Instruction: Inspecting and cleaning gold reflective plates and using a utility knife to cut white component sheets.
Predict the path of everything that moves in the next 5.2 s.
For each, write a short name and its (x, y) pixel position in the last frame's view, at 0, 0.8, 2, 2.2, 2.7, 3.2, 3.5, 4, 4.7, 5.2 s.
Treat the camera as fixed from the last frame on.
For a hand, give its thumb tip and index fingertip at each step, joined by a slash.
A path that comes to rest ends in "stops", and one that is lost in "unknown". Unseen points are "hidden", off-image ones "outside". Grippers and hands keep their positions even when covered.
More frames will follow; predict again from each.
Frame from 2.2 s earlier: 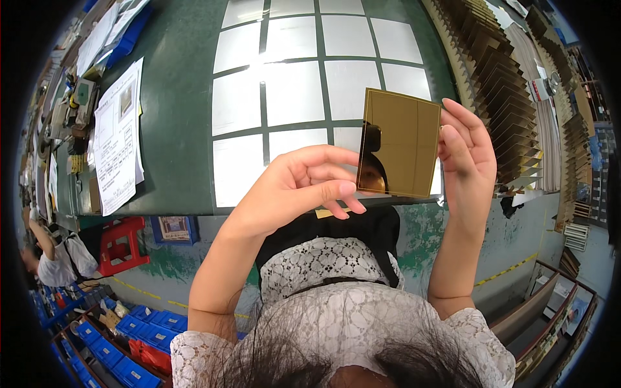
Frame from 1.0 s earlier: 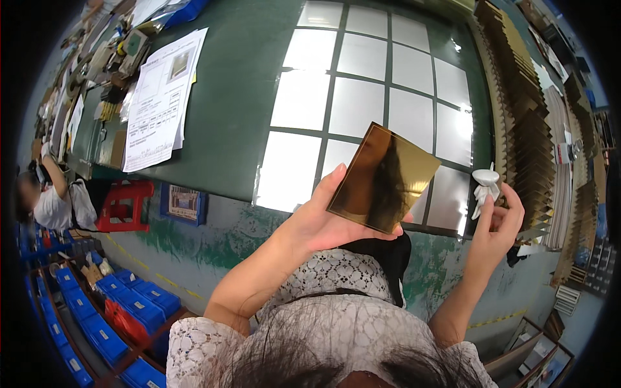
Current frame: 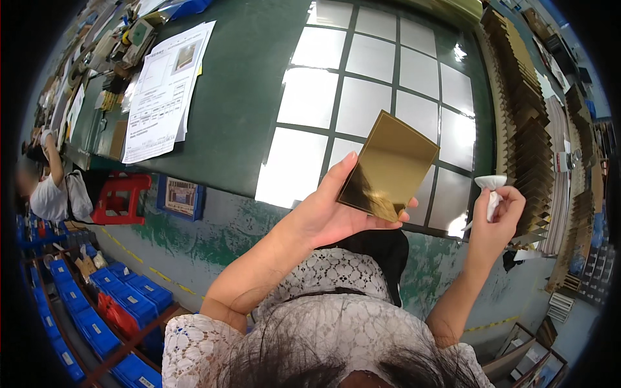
gold mirror plate with silver back: (389, 167) (418, 169) (399, 192) (390, 181) (378, 155) (375, 150) (373, 148) (373, 149) (376, 152) (384, 157)
white cloth polishing pad: (491, 193) (393, 217) (485, 143) (502, 158) (481, 181) (480, 189) stops
left hand: (350, 146)/(404, 166) (369, 151)/(416, 179) (364, 163)/(412, 189) (352, 153)/(409, 175) (330, 133)/(401, 151) unknown
right hand: (485, 192)/(496, 192) (378, 230)/(395, 205) (485, 138)/(494, 132) (501, 156)/(509, 159) (483, 182)/(487, 192) (492, 191)/(501, 181) (443, 206)/(487, 157) (392, 225)/(456, 135) (379, 226)/(453, 114) (380, 213)/(420, 109)

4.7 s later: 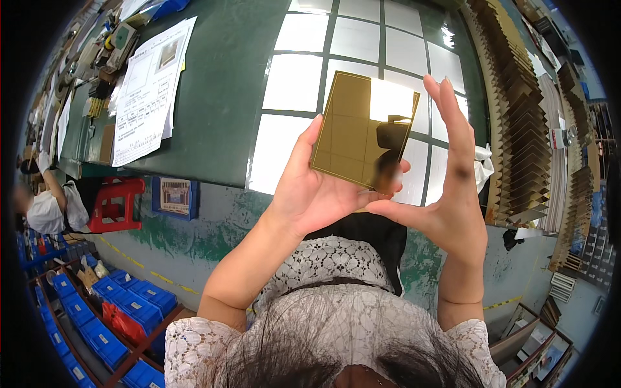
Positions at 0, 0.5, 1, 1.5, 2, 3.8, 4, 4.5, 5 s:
gold mirror plate with silver back: (366, 131) (373, 135) (455, 148) (474, 131) (438, 29) (432, 32) (432, 32) (435, 32) (438, 31)
left hand: (311, 116)/(384, 116) (328, 114)/(391, 119) (403, 224)/(407, 83) (435, 181)/(441, 64) (421, 39)/(430, 0) (417, 38)/(431, 10) (416, 38)/(428, 9) (413, 29)/(434, 30) (414, 37)/(445, 29)
right hand: (373, 207)/(443, 83) (373, 193)/(408, 80) (438, 248)/(475, 84) (482, 194)/(488, 97) (449, 198)/(484, 176) (457, 197)/(476, 180) (456, 198)/(476, 179) (457, 194)/(475, 176) (454, 199)/(469, 196)

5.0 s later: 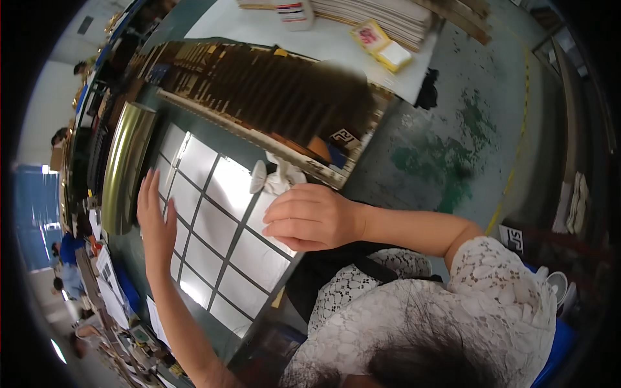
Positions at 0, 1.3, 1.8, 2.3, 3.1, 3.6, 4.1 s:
left hand: (166, 203)/(156, 175) (332, 221)/(325, 199) (351, 219)/(337, 199) (349, 208)/(335, 196) (344, 211)/(333, 196) (341, 214)/(333, 200) (348, 214)/(337, 197)

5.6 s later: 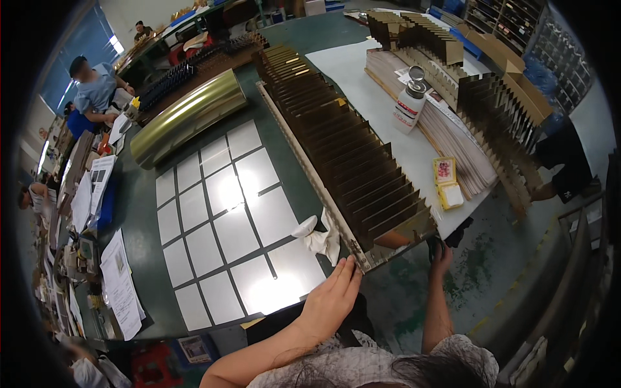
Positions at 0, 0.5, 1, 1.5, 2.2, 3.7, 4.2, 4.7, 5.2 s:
white cloth polishing pad: (318, 236) (318, 236) (318, 236) (318, 236) (318, 236) (335, 218) (436, 119) (415, 126) hidden
scissors with yellow and green handles: hidden (449, 303) (279, 294) (202, 289) (144, 268) (138, 272) stops
green utility knife: hidden (473, 309) (292, 306) (202, 280) (268, 249) (374, 201) (449, 111) (431, 122) (309, 273)
left hand: (346, 289)/(355, 269) (358, 308)/(359, 279) (268, 360)/(289, 326) (199, 340)/(212, 312) (134, 281)/(147, 270) unknown

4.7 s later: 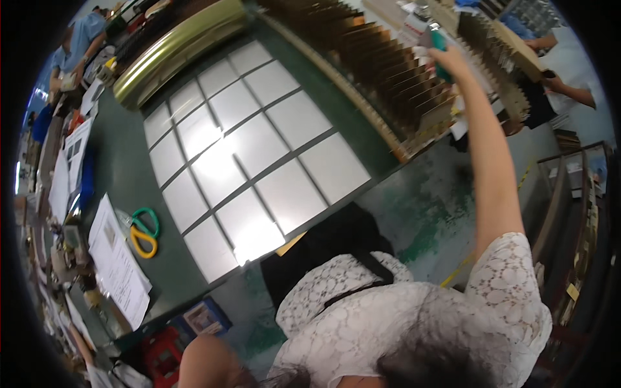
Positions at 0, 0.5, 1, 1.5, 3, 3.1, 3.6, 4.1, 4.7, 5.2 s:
green utility knife: (439, 50) (392, 141) (275, 271) (275, 272) (297, 242) (294, 250) (292, 249) (304, 205) (189, 218) (187, 220)
right hand: (428, 51)/(432, 54) (415, 137)/(374, 144) (313, 280)/(289, 279) (300, 278)/(299, 288) (324, 242)/(309, 224) (322, 243)/(305, 230) (317, 235)/(305, 228) (306, 219)/(292, 195) (202, 212)/(182, 211) (194, 210)/(186, 210)

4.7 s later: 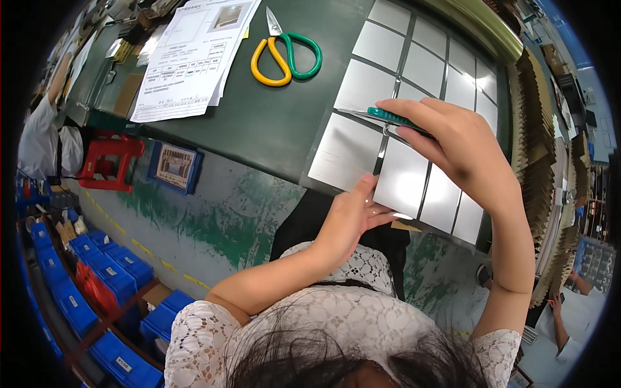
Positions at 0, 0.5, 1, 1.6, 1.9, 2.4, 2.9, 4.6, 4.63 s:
green utility knife: (390, 117) (373, 111) (363, 107) (389, 115) (415, 127) (449, 146) (448, 144) (496, 251) (493, 253)
left hand: (366, 172)/(389, 178) (370, 178)/(395, 185) (370, 179)/(395, 189) (367, 179)/(391, 183) (368, 178)/(390, 182) (363, 175)/(385, 181) (430, 216)/(436, 222) (424, 211)/(433, 225) (422, 211)/(431, 225)
right hand: (411, 133)/(394, 105) (396, 117)/(386, 106) (391, 113)/(377, 102) (413, 121)/(402, 107) (437, 132)/(427, 119) (468, 153)/(463, 144) (462, 155)/(453, 137) (490, 247)/(492, 248) (485, 248)/(485, 249)

